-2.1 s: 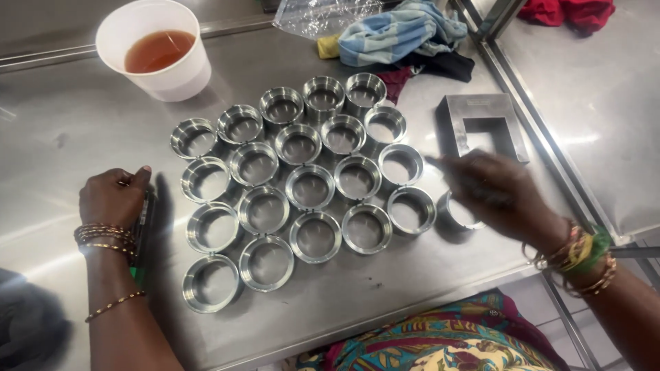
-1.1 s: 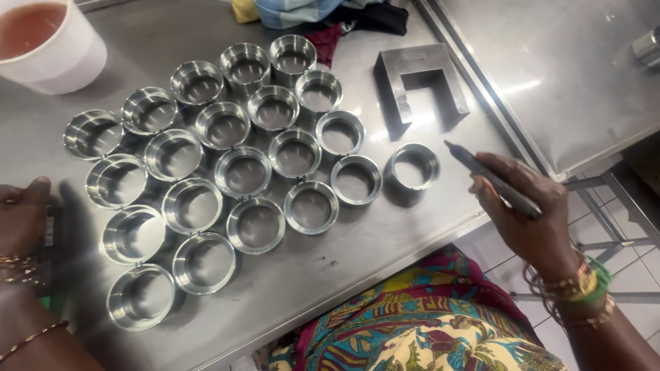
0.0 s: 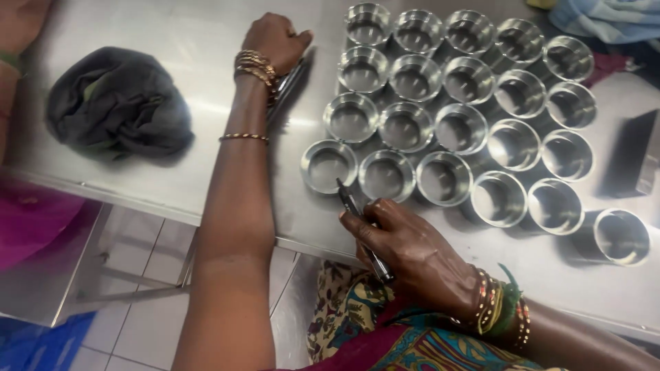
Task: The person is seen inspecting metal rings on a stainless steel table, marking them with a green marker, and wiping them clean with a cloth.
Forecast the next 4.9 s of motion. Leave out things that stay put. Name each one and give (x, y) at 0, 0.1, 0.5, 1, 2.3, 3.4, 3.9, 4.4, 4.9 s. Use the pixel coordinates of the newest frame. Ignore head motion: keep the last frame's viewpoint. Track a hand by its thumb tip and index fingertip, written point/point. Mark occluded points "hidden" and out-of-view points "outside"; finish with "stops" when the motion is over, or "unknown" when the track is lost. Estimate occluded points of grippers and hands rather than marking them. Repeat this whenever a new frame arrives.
black marker: (364, 231) (352, 240) (402, 243) (482, 233) outside (546, 290) (590, 338) outside hidden
green-capped marker: (288, 85) (288, 85) (288, 85) (288, 85) (288, 85) (288, 85) (288, 85) (288, 85) (292, 113)
maroon cloth: (608, 66) (608, 66) (608, 66) (608, 66) (608, 66) (608, 66) (608, 66) (608, 66) (622, 63)
left hand: (310, 34)/(289, 50) (310, 35)/(288, 51) (313, 36)/(292, 50) (313, 37)/(293, 52) (400, 63)/(404, 60) (505, 242)/(494, 253) (615, 295)/(578, 295) (438, 127)/(393, 100) (302, 141)/(283, 111)
right hand: (375, 295)/(343, 225) (372, 292)/(335, 249) (403, 263)/(386, 230) (466, 252)/(458, 218) outside (564, 302)/(534, 272) (582, 357)/(542, 320) outside (598, 93)/(608, 54)

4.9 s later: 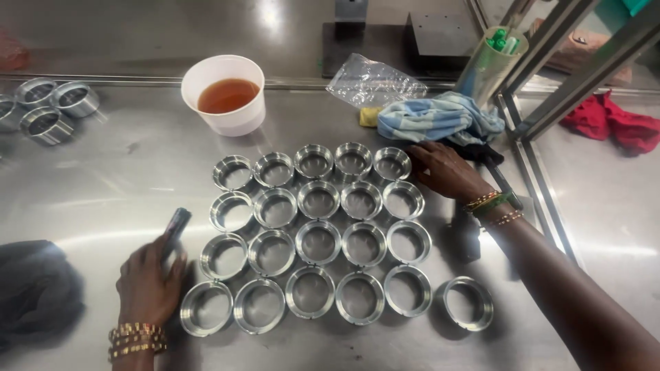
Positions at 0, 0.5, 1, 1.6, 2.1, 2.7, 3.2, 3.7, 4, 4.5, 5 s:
green-capped marker: (171, 237) (119, 294) (110, 283) (89, 295) (87, 302) (48, 318) stops
maroon cloth: (424, 150) (428, 147) (433, 144) (251, 83) (220, 79) (244, 67) (209, 246) (260, 214) (288, 196) (281, 204) (223, 250)
shiny metal ring: (207, 308) (207, 308) (207, 308) (207, 308) (207, 308) (175, 293) (134, 270) (122, 266) (61, 210) outside outside
shiny metal ring: (225, 257) (225, 257) (225, 257) (225, 257) (225, 257) (225, 257) (225, 257) (225, 257) (225, 257) (216, 240) (192, 262)
left hand: (186, 260)/(164, 235) (126, 338)/(125, 319) (127, 323)/(120, 315) (125, 319)/(115, 320) (125, 325)/(109, 335) (213, 324)/(182, 264) (200, 289)/(171, 240) (230, 268)/(195, 234) (133, 221)/(107, 198) (238, 268)/(214, 224) (208, 269)/(195, 272)
right hand: (415, 173)/(411, 145) (410, 172)/(407, 152) (447, 131)/(435, 127) (240, 84)/(238, 67) (211, 81)/(219, 78) (242, 54)/(227, 56) (218, 237)/(190, 237) (231, 257)/(202, 232) (287, 187)/(282, 180) (282, 193)/(273, 190) (215, 240)/(192, 238)

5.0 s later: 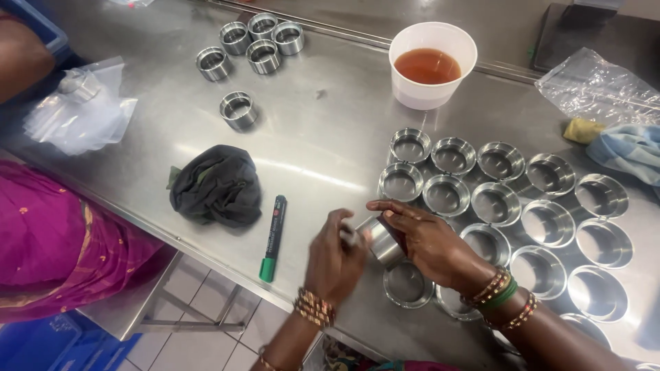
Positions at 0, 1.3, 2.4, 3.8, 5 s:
maroon cloth: (396, 233) (499, 202) (417, 234) (498, 204) hidden
shiny metal ring: (379, 239) (316, 133) (286, 70) stops
shiny metal ring: (400, 183) (400, 183) (397, 237) (238, 88) (238, 88)
shiny metal ring: (409, 147) (409, 147) (409, 147) (425, 148) (403, 219)
left hand: (375, 244)/(356, 239) (332, 165)/(321, 124) (420, 263)/(386, 209) (428, 178)/(424, 119) (403, 261)/(410, 208)
right hand: (395, 222)/(371, 210) (510, 198)/(492, 187) (419, 229)/(391, 198) (515, 193)/(506, 170) (423, 219)/(398, 201)

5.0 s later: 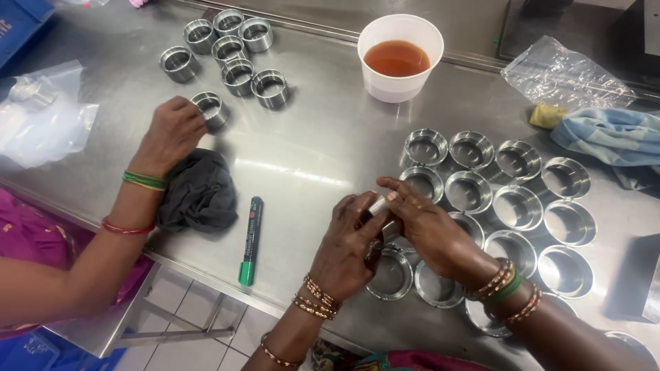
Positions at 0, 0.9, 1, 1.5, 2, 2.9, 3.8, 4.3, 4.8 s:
maroon cloth: hidden (533, 171) (527, 170) (425, 198) (406, 186) (374, 166) (381, 202) (392, 215) (402, 226)
shiny metal ring: (379, 211) (209, 117) stops
shiny metal ring: (422, 184) (422, 184) (422, 184) (416, 196) (399, 205) (248, 115) stops
shiny metal ring: (425, 148) (425, 148) (425, 148) (425, 148) (425, 148) (367, 172) (396, 184) (390, 182) (292, 98)
left hand: (384, 252)/(387, 200) (362, 171)/(339, 136) (417, 195)/(384, 148) (409, 220)/(412, 171) (418, 223)/(394, 180) (378, 192)/(352, 137) (390, 221)/(370, 160) (401, 195)/(379, 163) (347, 145)/(321, 101)
right hand: (401, 210)/(376, 194) (547, 164)/(531, 156) (546, 156)/(535, 150) (431, 184)/(415, 173) (419, 187)/(398, 183) (378, 146)/(364, 141) (406, 152)/(376, 150) (415, 174)/(393, 168) (410, 207)/(397, 191)

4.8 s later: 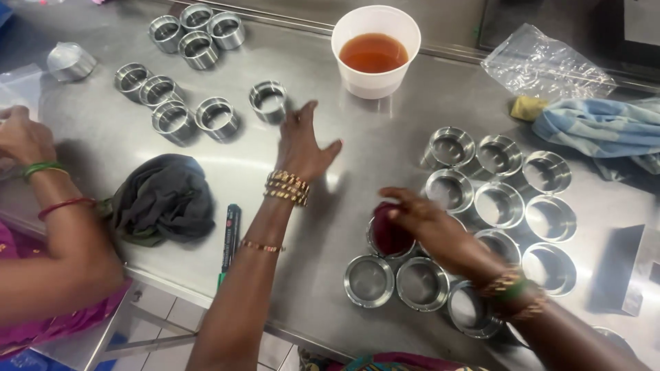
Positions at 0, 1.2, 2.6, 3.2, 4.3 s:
maroon cloth: (391, 228) (362, 237) (375, 250) (422, 204) (386, 250)
shiny metal ring: (390, 237) (372, 228) (211, 144) stops
shiny metal ring: (368, 281) (368, 281) (386, 242) (228, 101) (228, 101)
shiny metal ring: (449, 192) (449, 192) (449, 192) (345, 194) (387, 229)
left hand: (337, 146)/(309, 101) (391, 240)/(367, 196) (395, 249)/(369, 203) (349, 194)/(332, 143) (396, 237)/(387, 207)
right hand: (398, 208)/(386, 192) (397, 225)/(368, 194) (404, 222)/(382, 201) (429, 185)/(418, 171) (413, 217)/(394, 201)

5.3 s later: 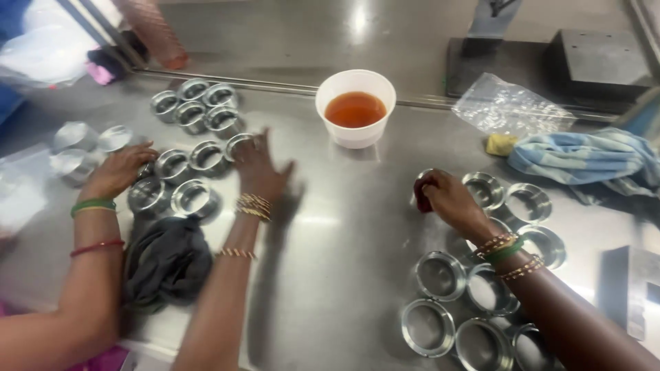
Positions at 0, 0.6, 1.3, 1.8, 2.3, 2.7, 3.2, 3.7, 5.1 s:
maroon cloth: (424, 193) (383, 249) (404, 262) (388, 275) (382, 288) (384, 298) (465, 287) (387, 286) (479, 196)
shiny metal ring: (242, 149) (262, 167) stops
shiny metal ring: (429, 185) (353, 286) (369, 272) (254, 224) stops
shiny metal ring: (440, 275) (440, 275) (440, 275) (390, 282) (389, 308) (396, 321) (303, 198) (314, 185) (314, 185)
shiny metal ring: (428, 328) (428, 328) (428, 328) (428, 328) (428, 328) (428, 328) (428, 328) (376, 291) (277, 250)
left hand: (294, 165)/(263, 130) (363, 305)/(341, 253) (379, 273)/(359, 235) (388, 303)/(362, 229) (378, 296)/(380, 259) (409, 304)/(384, 257) (337, 216)/(317, 174) (384, 339)/(362, 260) (312, 264)/(282, 226)
right hand: (428, 184)/(421, 185) (386, 246)/(372, 236) (409, 255)/(394, 234) (394, 252)/(379, 238) (395, 257)/(373, 250) (403, 259)/(380, 251) (468, 258)/(448, 245) (393, 271)/(371, 263) (484, 177)/(478, 165)

